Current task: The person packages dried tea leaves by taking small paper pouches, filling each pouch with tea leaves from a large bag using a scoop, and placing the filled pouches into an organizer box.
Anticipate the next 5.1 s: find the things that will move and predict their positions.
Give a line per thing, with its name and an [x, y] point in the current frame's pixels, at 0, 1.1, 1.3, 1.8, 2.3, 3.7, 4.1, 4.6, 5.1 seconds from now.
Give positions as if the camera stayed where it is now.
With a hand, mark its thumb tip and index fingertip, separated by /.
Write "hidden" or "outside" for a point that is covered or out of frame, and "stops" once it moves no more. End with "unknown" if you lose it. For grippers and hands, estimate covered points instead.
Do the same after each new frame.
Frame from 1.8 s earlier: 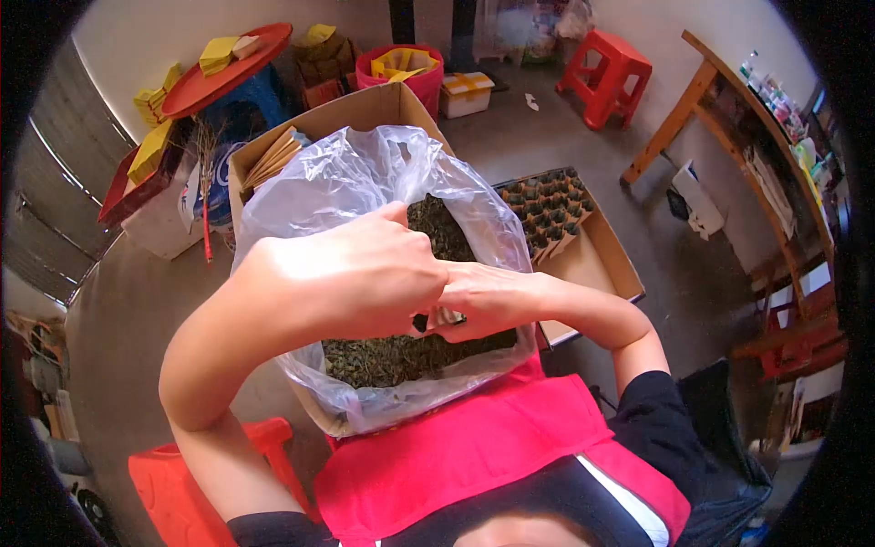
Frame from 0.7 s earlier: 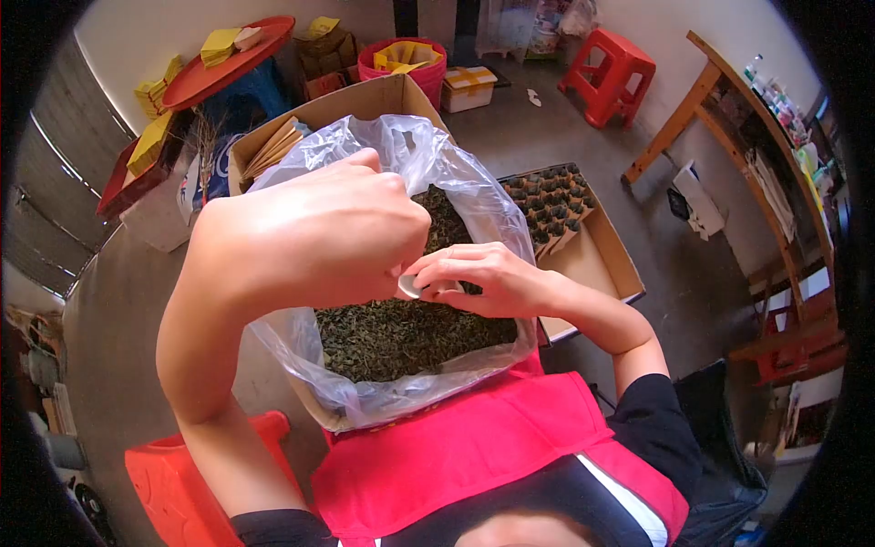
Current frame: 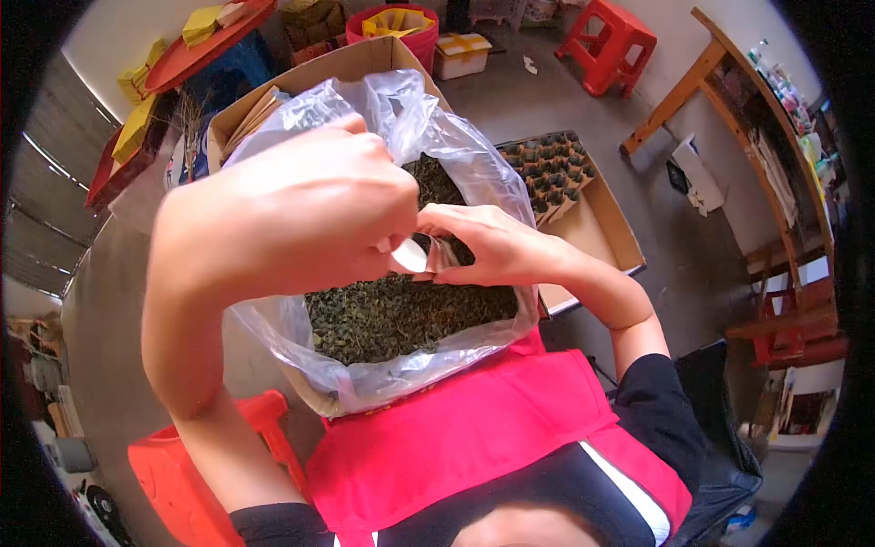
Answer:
white plastic spoon: [407, 256] [351, 273] [354, 281] [353, 280] [355, 280] [370, 247] [375, 250] [381, 253] [381, 257]
small brown paper pouch: [437, 256] [626, 196] [606, 216] [587, 202] [584, 203] hidden hidden hidden hidden
left hand: [369, 259]/[360, 248] [294, 299]/[312, 286] [299, 308]/[318, 293] [304, 307]/[320, 291] [306, 307]/[321, 291] [358, 274]/[359, 265] [375, 268]/[379, 258] [373, 276]/[379, 262] [372, 278]/[377, 268]
right hand: [440, 272]/[417, 233] [616, 205]/[635, 183] [593, 218]/[613, 206] [573, 208]/[596, 197] [567, 212]/[589, 198] [392, 89]/[367, 79] [373, 143]/[368, 131] [366, 137]/[369, 122] [367, 99]/[373, 94]

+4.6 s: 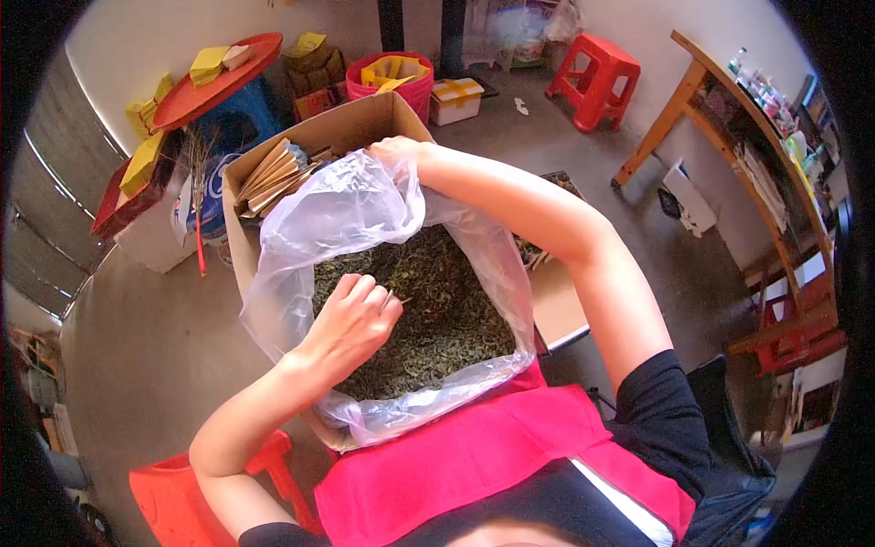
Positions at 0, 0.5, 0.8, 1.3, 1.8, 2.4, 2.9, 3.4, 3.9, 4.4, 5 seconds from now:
white plastic spoon: [388, 298] [388, 302] [385, 309] [382, 313] [364, 312] [362, 316] [362, 317] [357, 318] [347, 345] [354, 359] [374, 345]
small brown paper pouch: hidden [371, 147] [373, 107] [473, 213] [438, 330] [432, 304] [465, 292] [473, 308] [421, 319] [420, 330] [423, 335]
left hand: [381, 319]/[386, 306] [381, 321]/[384, 312] [376, 329]/[378, 320] [363, 335]/[375, 315] [342, 340]/[352, 321] [343, 341]/[351, 326] [343, 341]/[350, 327] [333, 346]/[344, 329] [312, 371]/[333, 353] [322, 382]/[345, 368] [331, 361]/[336, 358]
right hand: [370, 188]/[372, 174] [370, 152]/[376, 147] [374, 79]/[380, 75] [489, 171]/[469, 136] [441, 352]/[418, 322] [449, 339]/[450, 310] [461, 325]/[477, 311] [474, 333]/[478, 309] [424, 331]/[421, 313] [422, 337]/[413, 318] [417, 340]/[419, 324]

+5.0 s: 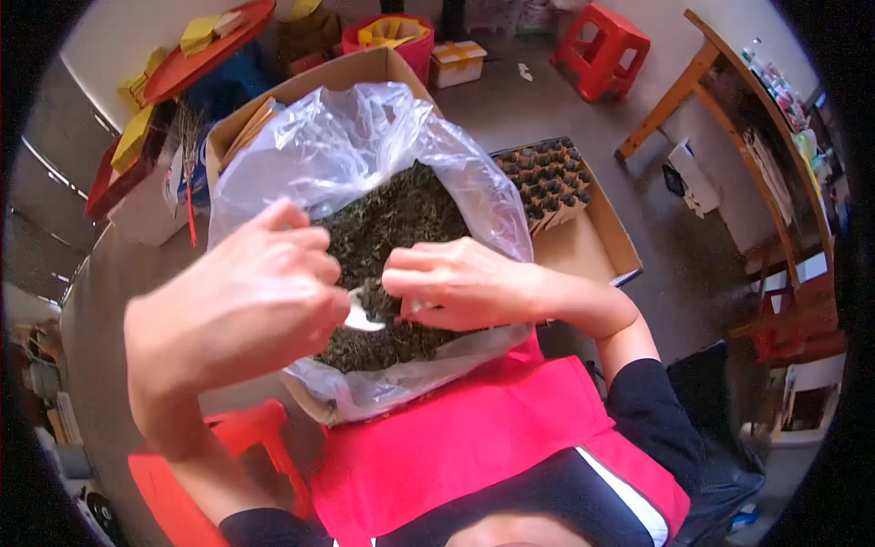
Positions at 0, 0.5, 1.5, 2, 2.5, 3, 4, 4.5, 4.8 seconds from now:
white plastic spoon: [358, 316] [385, 294] [415, 280] [420, 278] [314, 284] [332, 291] [333, 295] stops
small brown paper pouch: [414, 304] [425, 288] [435, 270] [444, 273] [485, 252] [610, 217] [589, 207] stops
left hand: [312, 333]/[316, 330] [348, 287]/[340, 274] [388, 275]/[382, 266] [397, 280]/[390, 269] [240, 324]/[256, 300] [270, 323]/[286, 304] [280, 329]/[294, 309] stops
right hand: [408, 309]/[410, 292] [419, 304]/[425, 288] [432, 284]/[410, 242] [442, 291]/[421, 254] [489, 286]/[481, 215] [597, 221]/[613, 208] [579, 215]/[597, 200] [583, 208]/[595, 195] [588, 206]/[600, 191]

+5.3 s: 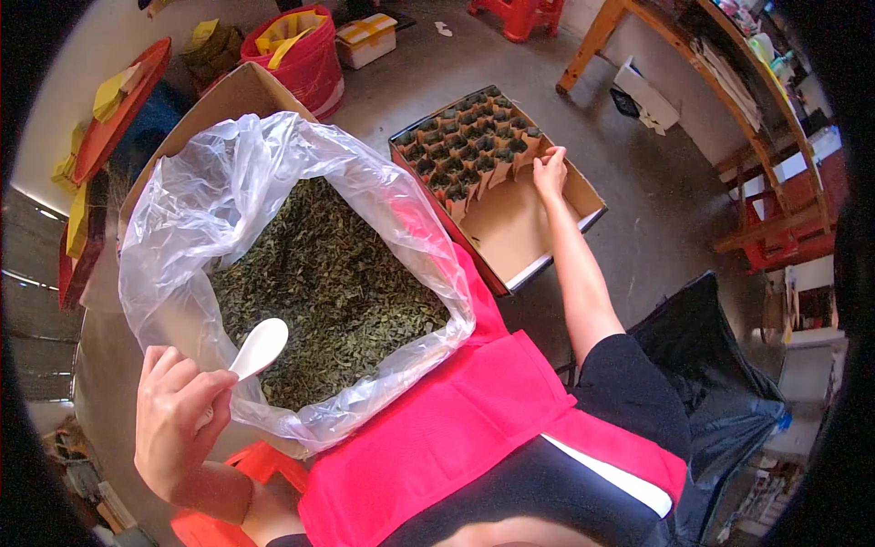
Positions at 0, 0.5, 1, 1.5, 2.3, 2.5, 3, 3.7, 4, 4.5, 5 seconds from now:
white plastic spoon: [254, 354] [283, 356] [285, 286] [288, 292] [294, 304] [297, 306] [274, 320] [252, 336] [249, 336] [241, 344] [237, 372]
small brown paper pouch: hidden hidden hidden hidden [221, 143] [223, 91] [330, 228] [320, 339] [339, 340] [310, 314] [309, 314]
left hand: [222, 397]/[225, 383] [265, 389]/[260, 389] [288, 319]/[286, 315] [297, 310]/[298, 298] [295, 326]/[294, 316] [294, 330]/[300, 312] [268, 353]/[271, 329] [246, 364]/[245, 346] [245, 364]/[243, 349] [224, 381]/[226, 367] [213, 399]/[220, 381]
right hand: [536, 157]/[549, 150] [360, 82]/[345, 71] [269, 172]/[241, 158] [253, 184]/[238, 171] [233, 130]/[236, 122] [234, 64]/[212, 69] [377, 206]/[322, 209] [339, 343]/[288, 326] [349, 365]/[340, 336] [326, 345]/[343, 321] [323, 335]/[320, 311]

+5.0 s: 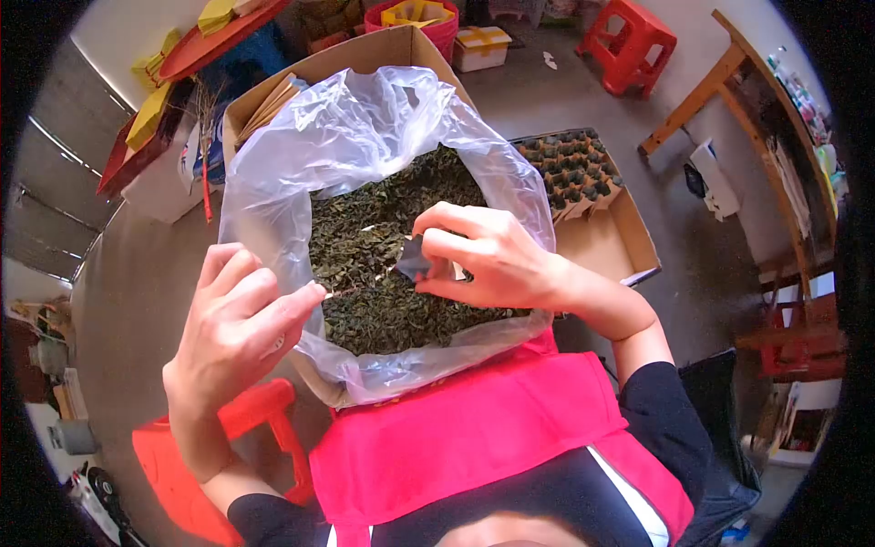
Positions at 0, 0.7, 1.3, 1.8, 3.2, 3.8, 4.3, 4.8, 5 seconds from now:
white plastic spoon: [335, 290] [393, 285] [381, 292] [378, 273] [392, 274] [416, 256] [436, 255] [415, 248] [380, 265]
small brown paper pouch: [424, 261] [451, 256] [476, 249] [473, 234] [448, 258] [458, 249] [470, 251] [475, 247] [472, 241]
left hand: [287, 312]/[316, 292] [342, 311]/[368, 302] [348, 313]/[346, 309] [350, 298]/[369, 283] [346, 278]/[349, 275] [372, 268]/[373, 263] [400, 262]/[398, 256] [356, 267]/[365, 261] [319, 290]/[335, 285]
right hand: [426, 286]/[440, 260] [440, 288]/[455, 250] [482, 279]/[478, 246] [480, 263]/[495, 231] [433, 284]/[443, 254] [436, 269]/[442, 247] [460, 276]/[460, 250] [467, 269]/[455, 247] [473, 259]/[468, 235]

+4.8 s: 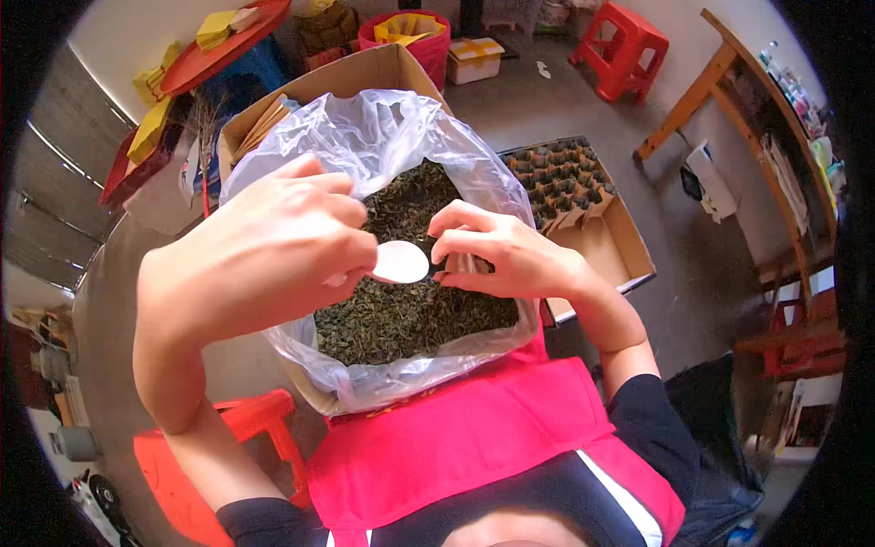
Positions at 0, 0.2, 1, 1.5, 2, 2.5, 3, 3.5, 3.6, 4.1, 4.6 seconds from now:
white plastic spoon: [394, 263] [362, 279] [396, 262] [373, 272] [370, 274] [362, 275] [361, 274] [363, 273] [361, 273] [361, 279] [385, 256]
small brown paper pouch: [458, 260] [454, 254] [481, 247] [471, 240] [491, 245] [630, 215] [549, 249] [536, 246] [535, 244] [539, 241] hidden
left hand: [339, 281]/[347, 275] [306, 302]/[320, 298] [332, 293]/[350, 284] [320, 299]/[334, 294] [316, 303]/[328, 294] [309, 300]/[325, 288] [309, 298]/[327, 286] [313, 299]/[329, 284] [311, 299]/[327, 284] [319, 303]/[331, 294] [375, 279]/[375, 274]
right hand: [450, 281]/[438, 260] [455, 272]/[449, 249] [470, 264]/[472, 241] [476, 263]/[471, 235] [494, 270]/[477, 207] [616, 228]/[638, 200] [535, 253]/[559, 238] [531, 254]/[548, 239] [532, 253]/[548, 239] [554, 241]/[565, 224] [391, 95]/[373, 87]

